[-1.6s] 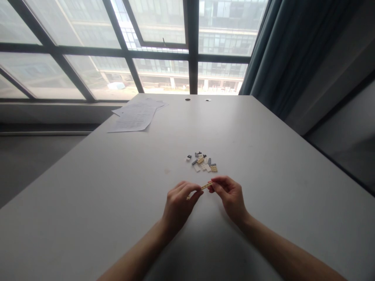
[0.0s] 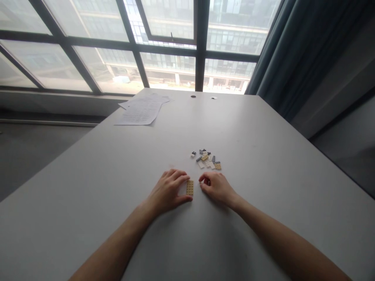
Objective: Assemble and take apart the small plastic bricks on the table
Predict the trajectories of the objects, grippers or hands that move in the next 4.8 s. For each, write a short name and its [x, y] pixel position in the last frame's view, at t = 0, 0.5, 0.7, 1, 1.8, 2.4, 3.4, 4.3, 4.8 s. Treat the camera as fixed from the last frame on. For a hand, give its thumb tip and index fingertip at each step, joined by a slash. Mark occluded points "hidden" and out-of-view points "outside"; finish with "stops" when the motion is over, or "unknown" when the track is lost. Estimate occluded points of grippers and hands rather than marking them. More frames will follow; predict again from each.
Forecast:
narrow tan plate: [201, 184] [203, 189] [203, 189] [200, 191] [194, 188] stops
tan brick: [205, 158] [205, 158] [205, 158] [205, 158] [205, 158] [205, 158] hidden [213, 183] [214, 183]
left hand: [191, 198]/[190, 180] [191, 198]/[191, 180] [191, 198]/[191, 179] [191, 197]/[192, 180] [191, 196]/[192, 180] [189, 186]/[189, 176] [208, 158]/[206, 157] [212, 186]/[213, 184] [209, 186]/[211, 187]
right hand: [203, 184]/[199, 183] [208, 181]/[204, 178] [211, 184]/[202, 179] [207, 193]/[197, 189] [199, 191]/[194, 184] [227, 178]/[225, 174] [224, 180]/[220, 176] [218, 187]/[214, 182] [219, 189]/[218, 183]

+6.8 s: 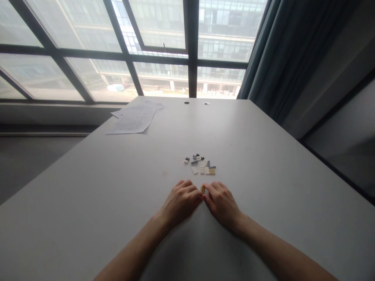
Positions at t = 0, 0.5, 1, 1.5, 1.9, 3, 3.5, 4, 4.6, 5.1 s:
narrow gray brick: [195, 162] [195, 162] [193, 162] [198, 186] [206, 195] [205, 195] [201, 203] [208, 190] [204, 191] [204, 191]
left hand: [203, 196]/[200, 199] [189, 187]/[189, 184] [176, 179]/[176, 175] [197, 191]/[198, 182] [201, 197]/[203, 195] [201, 199]/[204, 196] [199, 200]/[203, 206] [198, 199]/[197, 184] [197, 197]/[199, 186] [195, 195]/[199, 190]
right hand: [204, 195]/[201, 188] [201, 194]/[197, 184] [197, 161]/[192, 160] [202, 185]/[199, 182] [211, 188]/[207, 195] [210, 194]/[209, 196] [203, 213]/[201, 196] [210, 195]/[208, 185] [205, 199]/[203, 186] [206, 198]/[203, 187]

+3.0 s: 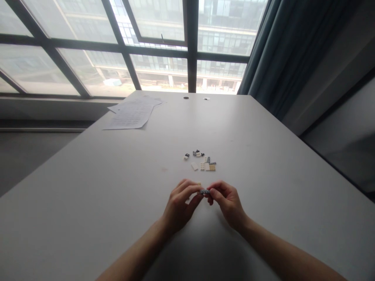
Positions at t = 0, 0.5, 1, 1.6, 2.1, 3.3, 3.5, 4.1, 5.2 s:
narrow gray brick: [206, 192] [202, 199] [208, 187] [204, 188] stops
left hand: [201, 195]/[204, 193] [200, 196]/[203, 203] [198, 196]/[197, 180] [197, 193]/[198, 183] [195, 191]/[199, 186] [197, 192]/[200, 185] [198, 192]/[200, 185] [199, 193]/[199, 179] [189, 166]/[187, 163]
right hand: [211, 190]/[209, 192] [203, 210]/[201, 192] [210, 191]/[208, 181] [205, 195]/[202, 182] [206, 194]/[203, 183] [205, 195]/[204, 184] [205, 194]/[203, 184] [204, 193]/[204, 180] [208, 186]/[206, 181]

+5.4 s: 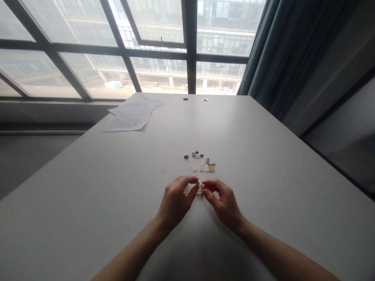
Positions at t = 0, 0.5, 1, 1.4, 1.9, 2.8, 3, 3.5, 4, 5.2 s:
small white brick: [200, 185] [202, 189] [203, 190] [204, 190] [202, 187] [194, 180] [186, 177] [182, 182] stops
smooth white tile: [194, 168] [194, 168] [194, 168] [194, 168] [194, 168] [194, 168] [194, 168] [194, 168] [194, 168] [221, 181]
left hand: [197, 185]/[197, 183] [199, 189]/[201, 186] [201, 193]/[204, 188] [202, 193]/[201, 190] [200, 192]/[198, 189] [167, 169]/[164, 167] [170, 171]/[168, 170] [170, 171]/[169, 171] [173, 173]/[173, 173] [205, 174]/[204, 164]
right hand: [205, 190]/[203, 185] [205, 191]/[205, 190] [205, 193]/[208, 191] [205, 194]/[210, 192] [207, 192]/[203, 189] [197, 181]/[196, 181] [189, 178]/[188, 178] [186, 180]/[184, 179] [198, 172]/[194, 163] [221, 184]/[220, 179]

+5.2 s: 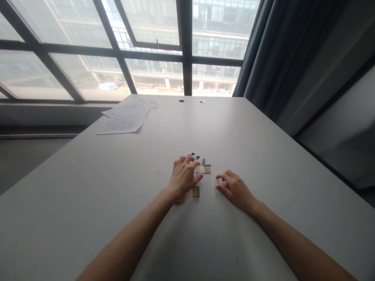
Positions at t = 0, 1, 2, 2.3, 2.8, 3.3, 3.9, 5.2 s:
smooth white tile: [217, 182] [216, 183] [206, 194] [193, 220] [187, 215] stops
smooth white tile: [202, 169] [201, 171] [179, 192] [179, 219] [182, 216] stops
cream studded plate: [198, 169] [198, 169] [198, 169] [198, 169] [198, 169] [198, 169] [198, 169] [168, 169]
left hand: [201, 176]/[200, 166] [201, 177]/[200, 170] [174, 195]/[183, 194] [179, 225]/[179, 214] [180, 222]/[182, 213] [182, 220]/[183, 210] [178, 203]/[178, 195] [163, 168]/[179, 169]
right hand: [217, 185]/[216, 180] [218, 185]/[216, 181] [211, 194]/[202, 198] [194, 227]/[192, 219] [188, 221]/[187, 213] [186, 220]/[186, 211] [208, 181]/[208, 177] [211, 174]/[209, 167]

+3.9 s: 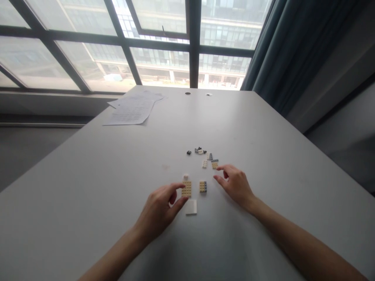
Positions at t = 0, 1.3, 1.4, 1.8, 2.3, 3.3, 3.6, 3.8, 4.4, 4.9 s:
cream studded plate: [204, 165] [177, 163] [171, 166] [174, 184] [180, 209] [178, 205] stops
left hand: [186, 197]/[185, 189] [172, 161]/[188, 162] [165, 166]/[181, 166] [172, 191]/[176, 184] [177, 213]/[180, 204] [175, 210]/[177, 200] stops
right hand: [216, 177]/[216, 172] [218, 170]/[216, 162] [218, 170]/[216, 164] [219, 169]/[218, 167] [218, 171]/[218, 169] [208, 158]/[208, 153] [208, 159]/[208, 154] [210, 159]/[209, 154] [208, 158]/[208, 157] [209, 155]/[209, 154]

